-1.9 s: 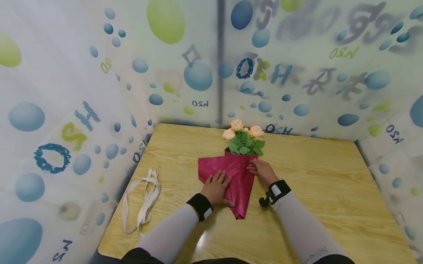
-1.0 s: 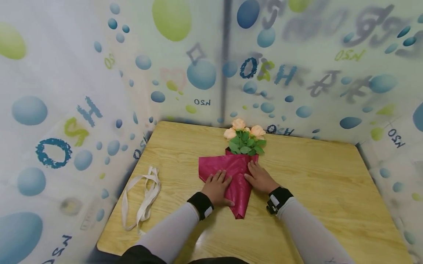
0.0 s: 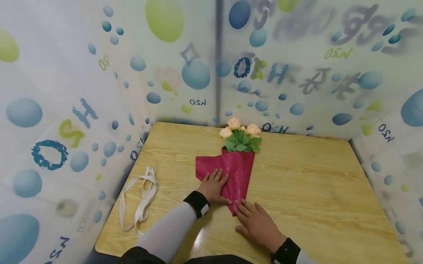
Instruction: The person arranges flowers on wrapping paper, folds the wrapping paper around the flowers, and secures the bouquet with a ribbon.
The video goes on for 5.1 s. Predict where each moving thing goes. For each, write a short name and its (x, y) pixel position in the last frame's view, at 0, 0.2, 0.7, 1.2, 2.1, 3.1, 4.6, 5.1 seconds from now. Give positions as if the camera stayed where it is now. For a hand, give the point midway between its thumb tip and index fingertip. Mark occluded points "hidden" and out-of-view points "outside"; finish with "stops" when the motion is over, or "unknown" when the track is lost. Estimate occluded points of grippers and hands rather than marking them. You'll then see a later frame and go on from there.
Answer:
bouquet of peach roses in red wrapping paper: (237, 164) (237, 164) (237, 164) (237, 164) (237, 164) (281, 173) (310, 177) (309, 176)
long white ribbon: (145, 197) (145, 197) (145, 197) (145, 197) (145, 197) (145, 197) (150, 183) (199, 176)
left hand: (235, 188) (235, 188) (216, 177) (202, 169) (195, 173) (195, 172) (159, 185) (202, 181)
right hand: (240, 218) (240, 221) (240, 220) (238, 216) (225, 168) (271, 176) (299, 178) (270, 172)

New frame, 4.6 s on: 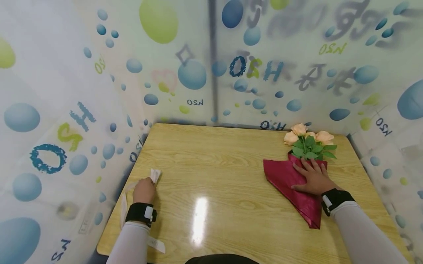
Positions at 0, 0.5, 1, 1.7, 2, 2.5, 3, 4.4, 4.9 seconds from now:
long white ribbon: (149, 183) (198, 176) (219, 182) (226, 178) (225, 180) (226, 174) (231, 172) (249, 215) (249, 214)
left hand: (159, 186) (201, 180) (232, 195) (219, 185) (220, 187) (217, 175) (193, 168) (148, 193) (151, 193)
right hand: (297, 175) (268, 170) (237, 197) (244, 184) (239, 183) (247, 174) (283, 178) unknown

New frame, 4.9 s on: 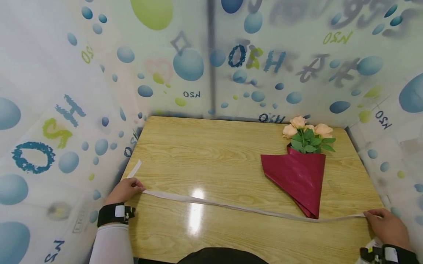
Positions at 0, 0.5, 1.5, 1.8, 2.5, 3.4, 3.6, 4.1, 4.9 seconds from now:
bouquet of peach roses in red wrapping paper: (307, 166) (307, 166) (302, 165) (300, 163) (299, 160) (270, 153) (261, 152) (261, 147) (257, 149)
left hand: (148, 190) (149, 185) (290, 199) (286, 202) (281, 194) (264, 153) (256, 147) (258, 165) (253, 167)

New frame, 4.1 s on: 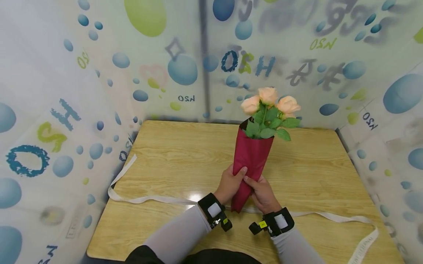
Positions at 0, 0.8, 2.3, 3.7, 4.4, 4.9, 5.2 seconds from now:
bouquet of peach roses in red wrapping paper: (254, 148) (251, 150) (230, 184) (233, 168) stops
long white ribbon: (247, 210) (247, 210) (247, 210) (244, 184) (217, 180) (216, 175) (217, 161)
left hand: (252, 166) (247, 168) (229, 202) (227, 173) (200, 183) (204, 168) (224, 155)
right hand: (249, 173) (253, 167) (247, 201) (248, 177) (245, 179) stops

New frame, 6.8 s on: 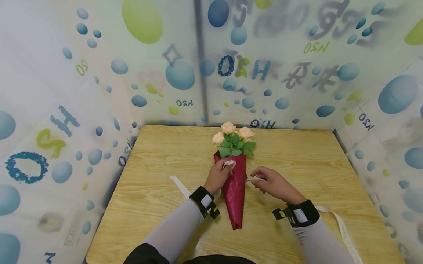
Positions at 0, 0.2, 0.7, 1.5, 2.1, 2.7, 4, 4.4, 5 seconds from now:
left hand: (238, 165) (239, 167) (246, 172) (238, 170) (237, 170) (231, 163) (236, 166) (236, 167) (228, 163)
right hand: (256, 180) (249, 184) (229, 164) (241, 148) (245, 150) (239, 170) (239, 168) (246, 165) (267, 168)

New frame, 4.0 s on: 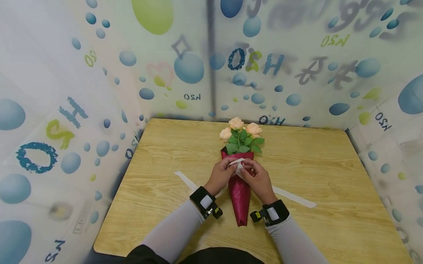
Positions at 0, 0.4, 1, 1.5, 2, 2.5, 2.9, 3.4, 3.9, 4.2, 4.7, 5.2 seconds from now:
long white ribbon: (239, 166) (243, 167) (238, 164) (237, 165) (235, 169) (238, 175) (239, 175) (238, 174) (237, 176) stops
left hand: (244, 163) (244, 165) (235, 160) (232, 159) (213, 161) (206, 168) (202, 169) (194, 169) (188, 173) (186, 174) (189, 175) (189, 171)
right hand: (247, 166) (255, 163) (276, 167) (291, 165) (302, 167) (313, 175) (318, 181) (328, 182) (331, 184) (331, 185) (334, 184) unknown

